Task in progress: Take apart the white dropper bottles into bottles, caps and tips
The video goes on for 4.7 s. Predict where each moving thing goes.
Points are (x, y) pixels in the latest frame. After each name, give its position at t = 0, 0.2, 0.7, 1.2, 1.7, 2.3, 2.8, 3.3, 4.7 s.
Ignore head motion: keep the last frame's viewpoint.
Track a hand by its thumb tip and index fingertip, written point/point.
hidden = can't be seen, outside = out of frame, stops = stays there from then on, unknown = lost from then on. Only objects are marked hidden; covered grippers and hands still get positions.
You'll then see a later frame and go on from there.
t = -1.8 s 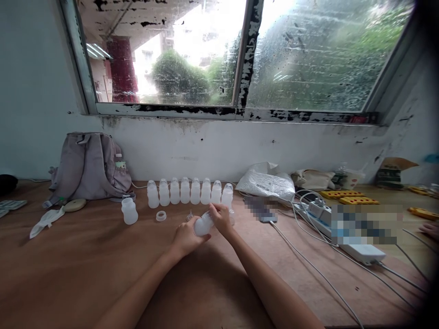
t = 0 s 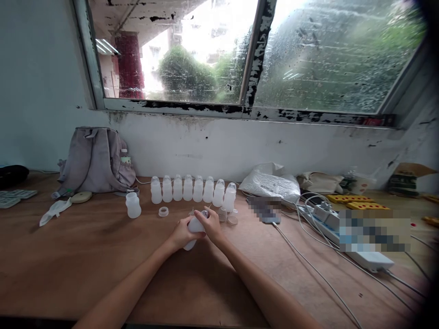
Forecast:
white plastic bottle: (193, 231) (188, 239) (180, 226) (184, 234) (184, 237) (185, 236) (189, 225) (141, 197) (144, 199)
white screw ring: (200, 218) (197, 223) (190, 209) (196, 219) (197, 222) (198, 217) (200, 216) (198, 224) (197, 222)
clear dropper tip: (190, 201) (190, 202) (193, 202) (201, 213) (202, 218) (202, 213) (204, 215) (199, 220) (199, 220)
left hand: (204, 234)/(202, 225) (198, 229)/(202, 233) (182, 207)/(196, 216) (187, 212)/(198, 228) (191, 219)/(197, 229) (190, 216)/(197, 220) (192, 229)/(191, 215) (150, 194)/(146, 187) (200, 229)/(198, 217)
right hand: (195, 211)/(200, 212) (195, 211)/(199, 218) (203, 207)/(200, 211) (203, 207)/(204, 213) (202, 209)/(204, 216) (205, 211)/(205, 204) (206, 210)/(207, 206) (199, 219)/(197, 216) (200, 219)/(198, 221)

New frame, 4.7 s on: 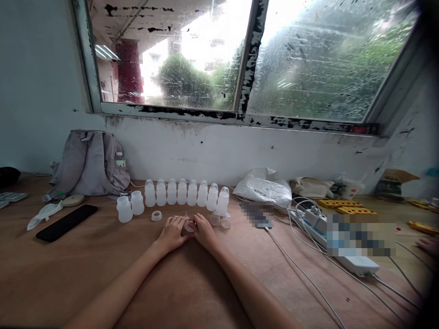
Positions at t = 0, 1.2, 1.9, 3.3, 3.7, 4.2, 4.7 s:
white plastic bottle: (150, 195) (150, 195) (150, 195) (150, 195) (150, 195) (152, 191) (192, 225)
white screw ring: (189, 226) (183, 225) (173, 216) (160, 216) stops
clear plastic cap: (149, 184) (149, 184) (149, 184) (149, 184) (149, 184) (151, 183) (199, 219)
left hand: (192, 233)/(191, 221) (186, 229)/(185, 223) (172, 219)/(171, 211) (170, 222)/(162, 211) (157, 200)/(151, 187) (156, 188)/(154, 182) (199, 230)/(195, 210)
right hand: (193, 223)/(190, 225) (191, 225)/(185, 223) (197, 220)/(195, 215) (195, 225)/(189, 222) (195, 225)/(190, 223) (196, 224)/(191, 221) (198, 215)/(192, 217)

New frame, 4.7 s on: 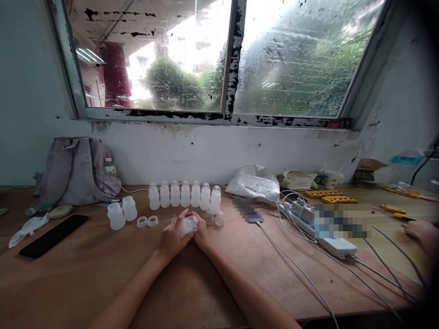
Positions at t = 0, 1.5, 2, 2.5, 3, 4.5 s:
white plastic bottle: (185, 227) (172, 247) (168, 247) (159, 249) (163, 238) (177, 238)
white screw ring: hidden (187, 233) (185, 233) (177, 237) (175, 221) (183, 216)
clear dropper tip: hidden hidden hidden (184, 231) (179, 214) (184, 210)
clear plastic cap: (193, 220) (193, 228) (191, 228) (212, 203) (202, 217) hidden
left hand: (193, 230)/(188, 211) (177, 244)/(190, 245) (172, 243)/(186, 248) (164, 246)/(177, 250) (171, 229)/(180, 229) (185, 231)/(187, 229)
right hand: (192, 216)/(186, 218) (194, 217)/(201, 227) (194, 219)/(195, 228) (211, 200)/(213, 200) (200, 216)/(203, 213) (193, 210)/(191, 214)

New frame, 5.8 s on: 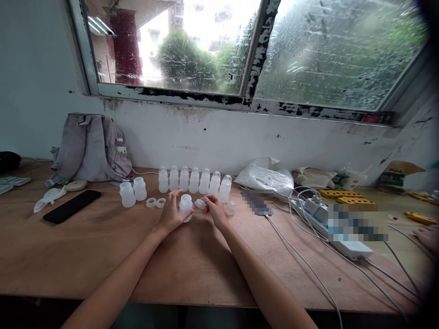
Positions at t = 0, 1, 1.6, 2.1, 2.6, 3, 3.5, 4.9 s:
white plastic bottle: (186, 208) (153, 186) stops
white plastic bottle: (163, 181) (163, 181) (163, 181) (163, 181) (163, 181) (163, 181) (163, 181) (171, 188)
white screw ring: (200, 204) (193, 214) (193, 210) (186, 211) (176, 203) (171, 204) stops
clear dropper tip: (203, 202) (194, 212) (195, 209) (189, 210) (199, 204) stops
left hand: (192, 211)/(183, 191) (153, 180)/(153, 175) (194, 221)/(196, 201) (190, 217)/(191, 201) (178, 207)/(179, 194) (173, 205)/(174, 196) (173, 205)/(173, 197) (170, 181)/(166, 173)
right hand: (205, 197)/(205, 199) (191, 214)/(193, 209) (196, 207)/(195, 210) (191, 210)/(184, 210) (200, 205)/(195, 200) (201, 204)/(196, 203) (203, 203)/(200, 203) (200, 204)/(197, 197)

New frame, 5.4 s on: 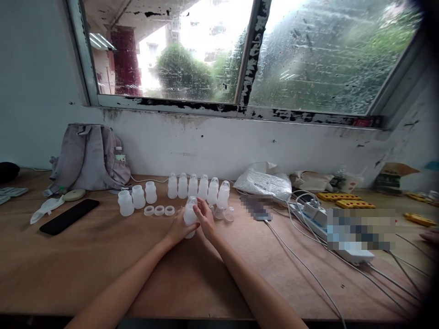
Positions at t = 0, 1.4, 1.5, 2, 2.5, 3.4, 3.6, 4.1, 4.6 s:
white plastic bottle: (190, 218) (187, 223) (187, 223) (193, 222) (187, 234) (192, 237) (190, 235) (191, 223) (190, 223)
white screw ring: (192, 205) (184, 207) (184, 207) (198, 212) (195, 211) (201, 217) (200, 215) (203, 212) (201, 216)
clear dropper tip: hidden (183, 199) (184, 199) (190, 202) (197, 204) (203, 210) (202, 209) (206, 209) (205, 214)
clear plastic cap: (193, 200) (230, 223) stops
left hand: (199, 223)/(194, 208) (194, 216)/(192, 218) (194, 216)/(192, 218) (200, 229)/(197, 217) (191, 230)/(201, 227) (198, 217)/(205, 227) (195, 215)/(204, 225) (200, 225)/(191, 208) (195, 226)/(197, 215)
right hand: (196, 206)/(194, 200) (229, 222)/(233, 213) (229, 223)/(233, 213) (190, 211)/(200, 215) (196, 208)/(193, 206) (203, 205)/(199, 207) (204, 205)/(201, 201) (207, 202)/(207, 198) (204, 206)/(204, 203)

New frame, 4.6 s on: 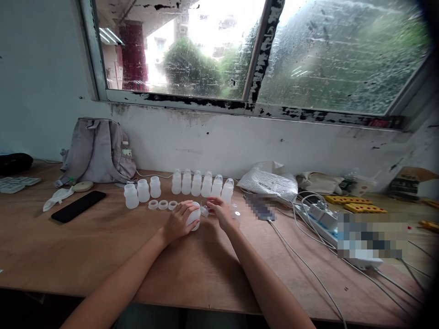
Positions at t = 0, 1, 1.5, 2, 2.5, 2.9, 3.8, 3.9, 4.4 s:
white plastic bottle: (193, 218) (167, 185) stops
white screw ring: (204, 211) (196, 217) (194, 218) (186, 219) (174, 224) (172, 224) (151, 212) stops
clear dropper tip: (208, 209) (198, 215) (196, 216) (188, 217) (177, 222) (179, 222) (185, 216) stops
left hand: (198, 221)/(200, 210) (171, 183)/(170, 177) (181, 204)/(185, 196) (189, 223)/(190, 215) (178, 229)/(178, 220) (173, 228)/(175, 218) (153, 213)/(155, 203) (153, 212)/(155, 202) (167, 190)/(170, 182)
right hand: (207, 202)/(208, 199) (194, 218)/(198, 213) (192, 217)/(195, 215) (188, 217)/(189, 216) (178, 222)/(175, 219) (182, 223)/(179, 214) (193, 220)/(186, 221) (192, 220)/(185, 220) (194, 218)/(187, 214)

